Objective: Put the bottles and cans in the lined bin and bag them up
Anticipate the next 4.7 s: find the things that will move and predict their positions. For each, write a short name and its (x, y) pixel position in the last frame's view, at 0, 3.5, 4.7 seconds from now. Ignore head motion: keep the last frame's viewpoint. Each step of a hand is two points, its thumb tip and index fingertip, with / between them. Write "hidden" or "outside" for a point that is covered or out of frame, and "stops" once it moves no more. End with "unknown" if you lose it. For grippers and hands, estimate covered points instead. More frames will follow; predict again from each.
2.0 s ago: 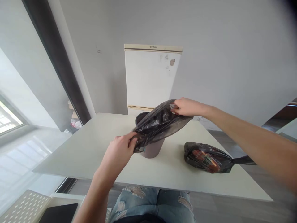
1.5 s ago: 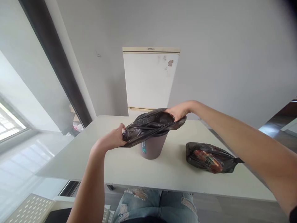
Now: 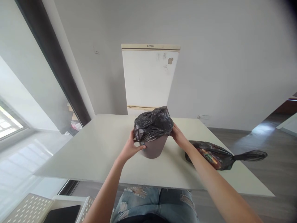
black bin liner: (153, 125) (153, 131) (153, 128)
left hand: (146, 146)/(137, 128) (134, 141)/(131, 128) (142, 143)/(140, 135)

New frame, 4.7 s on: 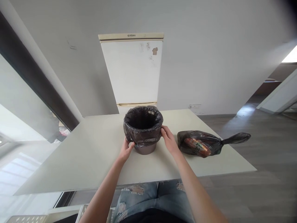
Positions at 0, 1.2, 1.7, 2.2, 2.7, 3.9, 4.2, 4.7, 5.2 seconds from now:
black bin liner: (143, 125) (152, 120) (154, 115) (169, 111) (181, 109) (184, 110) stops
small mauve waste bin: (145, 139) (152, 134) (155, 128) (168, 123) (179, 121) (182, 122) stops
black bag of bottles and cans: (200, 144) (200, 144) (200, 144) (200, 144) (200, 144) (200, 144) (200, 144) (200, 144) (193, 144)
left hand: (134, 142)/(132, 133) (137, 144)/(141, 142) (127, 141)/(128, 144) stops
right hand: (162, 129)/(158, 124) (156, 144)/(158, 141) (143, 141)/(142, 129) (150, 132)/(151, 124) (158, 128)/(162, 120) (154, 131)/(152, 132) (154, 132)/(152, 133) (183, 137)/(183, 135) (209, 137)/(210, 138)

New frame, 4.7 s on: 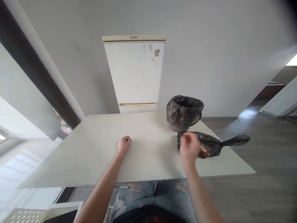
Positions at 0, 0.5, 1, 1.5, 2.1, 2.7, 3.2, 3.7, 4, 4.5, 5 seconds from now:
black bag of bottles and cans: (206, 144) (192, 145) (139, 140) (142, 140) (142, 137) (144, 137) (144, 138) (146, 138) (144, 139) (140, 138) (141, 138)
left hand: (129, 141)/(130, 143) (129, 141)/(130, 143) (129, 137)/(130, 133) (143, 147)/(141, 143) (127, 138)/(130, 136) (132, 139)/(135, 138) (131, 140)/(136, 141) (127, 137)/(129, 138) (132, 139)/(130, 135) (127, 139)/(127, 138) (123, 139)/(125, 141)
right hand: (182, 137)/(182, 135) (208, 138)/(209, 139) (149, 142)/(146, 139) (148, 144)/(147, 145) (158, 130)/(156, 131) (159, 128)/(159, 133) (155, 132)/(154, 135) (163, 127)/(162, 128) (164, 132)/(163, 131) (148, 147)/(142, 144) (153, 139)/(146, 135)

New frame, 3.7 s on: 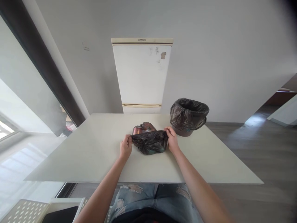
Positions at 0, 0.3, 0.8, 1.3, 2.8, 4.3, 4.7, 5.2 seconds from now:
black bag of bottles and cans: (149, 139) (148, 140) (144, 138) (145, 139) (143, 144) (147, 142) (146, 145) (146, 146)
left hand: (130, 137)/(132, 138) (136, 140)/(134, 135) (131, 139)/(131, 137) (127, 138)/(128, 141) (123, 136)/(122, 137) (135, 139)/(138, 134) (138, 142)/(143, 139) (136, 142)/(140, 133)
right hand: (167, 129)/(165, 130) (168, 134)/(167, 133) (151, 148)/(145, 145) (156, 141)/(150, 136) (153, 147)/(152, 142) (161, 138)/(156, 139) (162, 136)/(158, 131) (151, 138)/(154, 130)

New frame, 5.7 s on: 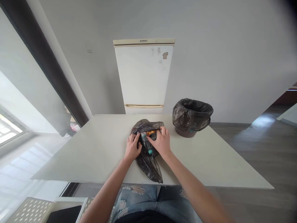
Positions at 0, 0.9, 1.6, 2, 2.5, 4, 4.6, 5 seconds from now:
short orange can: (151, 133) (144, 142) (111, 135) stops
clear bottle with teal cap: (147, 144) (147, 144) (147, 144) (147, 144) (147, 144) (93, 151) (97, 144) (94, 131)
left hand: (138, 142)/(140, 132) (142, 144)/(139, 135) (118, 135)/(108, 134) (118, 136)/(108, 134) (114, 137)/(110, 131) (93, 142)/(83, 141) (108, 147)/(98, 147) (104, 136)/(95, 136)
right hand: (148, 135)/(155, 133) (140, 147)/(147, 142) (166, 131)/(165, 136) (168, 131)/(168, 136) (167, 131)/(168, 137) (167, 129)/(166, 135) stops

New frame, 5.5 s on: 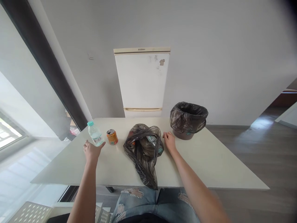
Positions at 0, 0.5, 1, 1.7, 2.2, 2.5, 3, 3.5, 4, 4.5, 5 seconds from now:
black bag of bottles and cans: (144, 151) (146, 150) (144, 151) (145, 155) (145, 155) (145, 155) (145, 155) (145, 155) (144, 158) (139, 158) (148, 149)
tall orange printed can: hidden hidden (132, 142) (134, 140) (134, 139) (135, 139) (133, 143) (135, 138) (137, 138) (100, 142) (107, 150)
left hand: (104, 141)/(88, 140) (137, 144)/(139, 143) (133, 144)/(129, 137) (132, 142)/(131, 140) (132, 141)/(131, 142) (132, 140)/(131, 142) (129, 139)/(130, 144) (127, 134)/(128, 138) (125, 134)/(127, 138) (89, 142)/(89, 144) (101, 146)/(102, 149)
right hand: (165, 132)/(164, 139) (165, 132)/(164, 139) (164, 132)/(164, 139) (165, 132)/(164, 139) (165, 132)/(164, 139) (165, 132)/(164, 139) (164, 132)/(164, 139) (158, 136)/(156, 132) (153, 143)/(150, 140) (150, 151)/(146, 147) (158, 141)/(157, 140)

